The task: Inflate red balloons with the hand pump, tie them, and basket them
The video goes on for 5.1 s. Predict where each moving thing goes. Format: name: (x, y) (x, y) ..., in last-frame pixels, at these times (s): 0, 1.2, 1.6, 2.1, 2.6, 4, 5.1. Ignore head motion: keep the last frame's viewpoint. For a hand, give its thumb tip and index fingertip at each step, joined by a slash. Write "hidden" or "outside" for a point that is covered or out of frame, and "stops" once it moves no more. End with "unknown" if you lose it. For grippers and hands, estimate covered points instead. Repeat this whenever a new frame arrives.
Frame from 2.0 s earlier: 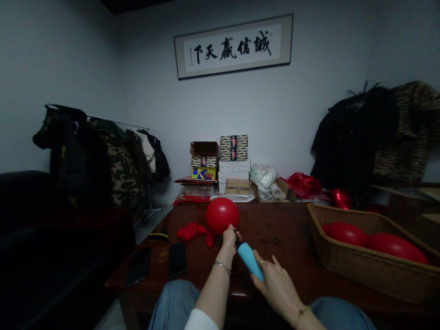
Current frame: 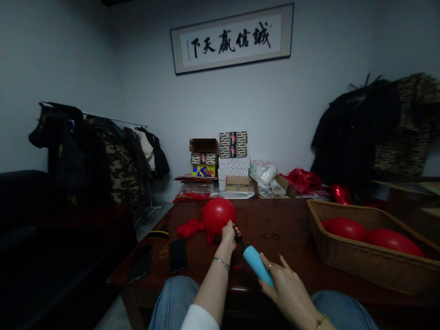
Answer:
inflated red balloon: (219, 215) (216, 213) (214, 211) (209, 208) (219, 207) (213, 214) (215, 215)
light blue hand pump: (256, 264) (249, 253) (246, 250) (260, 266) (247, 247) (251, 258) (252, 258)
left hand: (231, 220)/(233, 225) (227, 215)/(229, 218) (227, 214)/(228, 217) (223, 211)/(224, 214) (232, 214)/(234, 218) (227, 217)/(230, 221) (230, 219)/(232, 223)
right hand: (265, 279)/(258, 255) (256, 264)/(252, 242) (252, 262)/(249, 240) (272, 284)/(262, 256) (253, 257)/(252, 237) (260, 272)/(255, 248) (259, 269)/(255, 247)

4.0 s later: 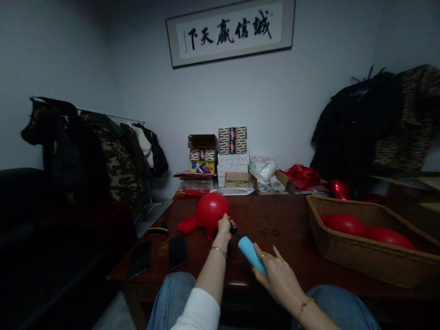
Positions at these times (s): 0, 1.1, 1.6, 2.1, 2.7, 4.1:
light blue hand pump: (251, 254) (252, 254) (263, 266) (248, 248) (264, 269) (249, 251)
right hand: (259, 268)/(255, 244) (258, 266)/(254, 244) (273, 285)/(265, 258) (253, 258)/(251, 238) (276, 291)/(265, 263) (255, 263)/(251, 243)

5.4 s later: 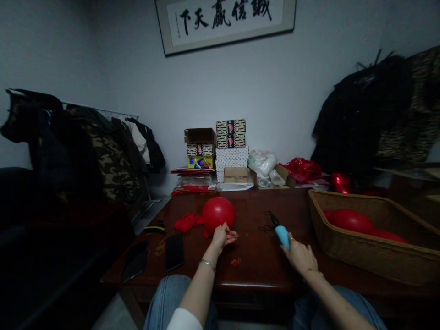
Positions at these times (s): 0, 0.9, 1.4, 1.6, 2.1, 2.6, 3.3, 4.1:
inflated red balloon: (218, 214) (220, 216) (234, 216) (241, 222) (235, 229) (230, 226) (228, 233) (227, 230)
left hand: (226, 222)/(228, 229) (228, 224)/(228, 234) (233, 232)/(226, 242) (230, 232)/(223, 238) (223, 231)/(228, 222) (222, 228)/(221, 220) (223, 230)/(228, 221) (221, 228)/(221, 221)
right hand: (284, 245)/(290, 235) (271, 232)/(277, 217) (230, 239)/(226, 213) (231, 239)/(229, 216) (229, 237)/(233, 215) (233, 236)/(228, 219) (228, 243)/(229, 214) (225, 240)/(228, 217)

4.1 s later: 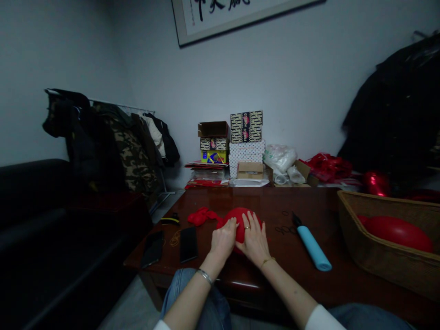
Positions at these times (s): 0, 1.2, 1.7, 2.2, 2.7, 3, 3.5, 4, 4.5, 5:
left hand: (235, 226)/(235, 219) (236, 228)/(239, 218) (235, 226)/(236, 217) (236, 223)/(243, 211) (237, 223)/(239, 216) (236, 222)/(237, 216) (233, 221)/(236, 216) (236, 222)/(239, 216) (239, 222)/(242, 217) (242, 222)/(244, 215)
right hand: (239, 238)/(243, 214) (239, 241)/(240, 214) (237, 242)/(241, 216) (233, 239)/(247, 204) (263, 241)/(261, 238) (260, 257)/(257, 254) (274, 242)/(272, 239) (271, 240)/(267, 239) (268, 227)/(264, 228) (249, 219)/(245, 220)

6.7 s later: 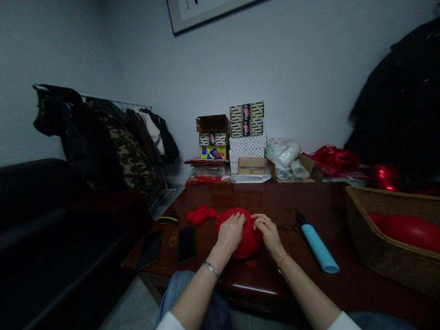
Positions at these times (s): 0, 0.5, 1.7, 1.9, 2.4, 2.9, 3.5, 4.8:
inflated red balloon: (241, 233) (241, 234) (238, 234) (238, 233) (239, 232) (241, 231) (241, 232) (257, 224)
left hand: (241, 225)/(245, 219) (242, 227)/(247, 219) (231, 221)/(232, 206) (231, 221)/(231, 204) (232, 225)/(237, 213) (231, 224)/(238, 221) (235, 225)/(240, 221) (235, 227)/(236, 224)
right hand: (257, 221)/(253, 230) (251, 216)/(249, 208) (235, 221)/(232, 209) (236, 222)/(230, 209) (235, 223)/(230, 224) (241, 225)/(233, 227) (241, 224)/(234, 226) (240, 221)/(236, 222)

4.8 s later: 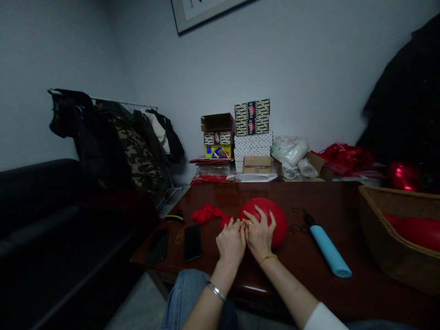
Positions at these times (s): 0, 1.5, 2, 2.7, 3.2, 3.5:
inflated red balloon: (264, 224) (240, 230) (241, 233) (236, 240) stops
left hand: (241, 227)/(242, 223) (222, 212)/(219, 214) (223, 218)/(229, 209) (226, 219)/(228, 216) (224, 216)/(229, 216) (231, 218)/(231, 207)

